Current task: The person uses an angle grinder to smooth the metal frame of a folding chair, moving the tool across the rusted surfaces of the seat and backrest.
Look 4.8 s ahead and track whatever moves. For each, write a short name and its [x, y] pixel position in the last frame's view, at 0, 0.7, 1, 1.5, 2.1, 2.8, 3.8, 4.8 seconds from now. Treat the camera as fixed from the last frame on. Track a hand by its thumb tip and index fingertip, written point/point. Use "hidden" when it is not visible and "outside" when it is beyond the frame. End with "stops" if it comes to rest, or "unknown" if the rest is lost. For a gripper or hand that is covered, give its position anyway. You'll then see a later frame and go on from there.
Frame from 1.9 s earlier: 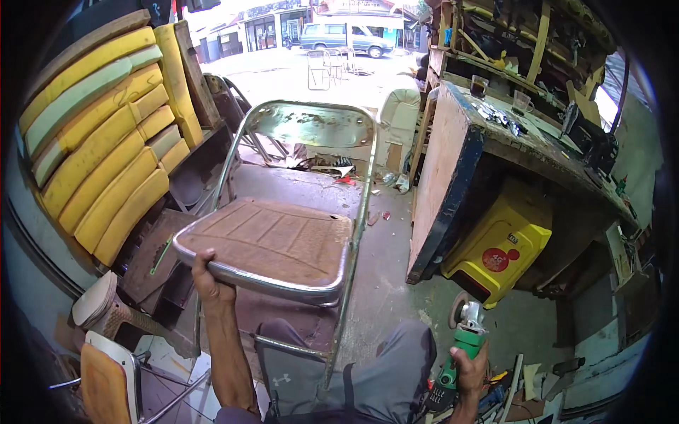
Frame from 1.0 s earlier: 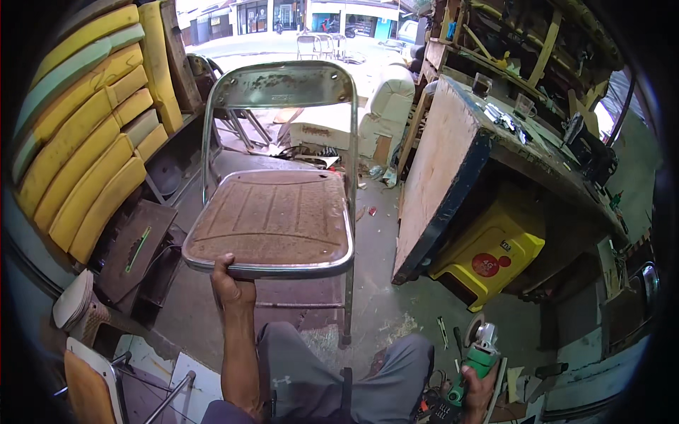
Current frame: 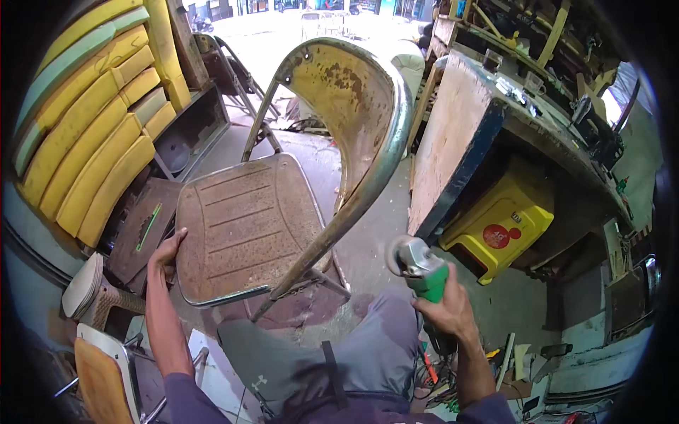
green angle grinder: [428, 280] [352, 261] [345, 259] [331, 246] [319, 248] [300, 252] [300, 251] [329, 241]
left hand: [186, 227]/[196, 236] [172, 227]/[175, 240] [172, 228]/[175, 238] [174, 228]/[177, 242] stops
right hand: [418, 300]/[440, 266] [360, 276]/[361, 236] [356, 275]/[355, 236] [353, 265]/[331, 236] [344, 264]/[323, 236] [311, 266]/[298, 234] [315, 259]/[293, 231] [358, 254]/[330, 233]

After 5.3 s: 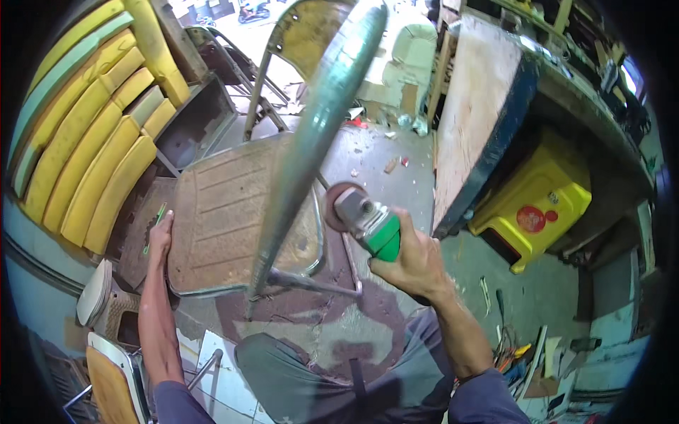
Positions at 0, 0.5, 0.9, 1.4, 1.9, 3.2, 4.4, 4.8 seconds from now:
rusty metal folding chair: [242, 217] [232, 210] [237, 210] [236, 209] [239, 208] [235, 206] stops
green angle grinder: [380, 233] [364, 280] [346, 285] [350, 292] [346, 298] [346, 303] [351, 293] [357, 274]
left hand: [168, 212]/[174, 220] [164, 221]/[165, 236] [166, 220]/[166, 233] [166, 220]/[166, 234] [166, 218]/[165, 232] stops
right hand: [377, 255]/[392, 208] [361, 304]/[385, 257] [353, 305]/[366, 259] [353, 312]/[375, 267] [345, 313]/[372, 281] [342, 311]/[371, 289] [341, 305]/[374, 277] [347, 293]/[379, 257]

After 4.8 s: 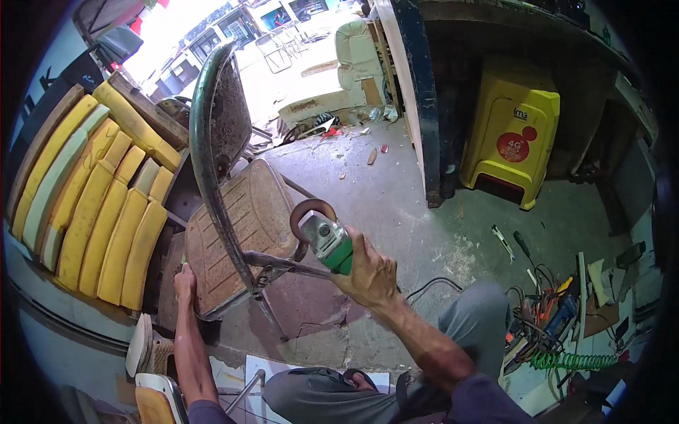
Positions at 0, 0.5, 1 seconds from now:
green angle grinder: [335, 250] [321, 236] [369, 236]
left hand: [184, 262]/[185, 277] [188, 259]/[190, 275] [211, 258]/[212, 250]
right hand: [335, 271]/[348, 229] [339, 258]/[328, 219] [361, 260]/[381, 220]

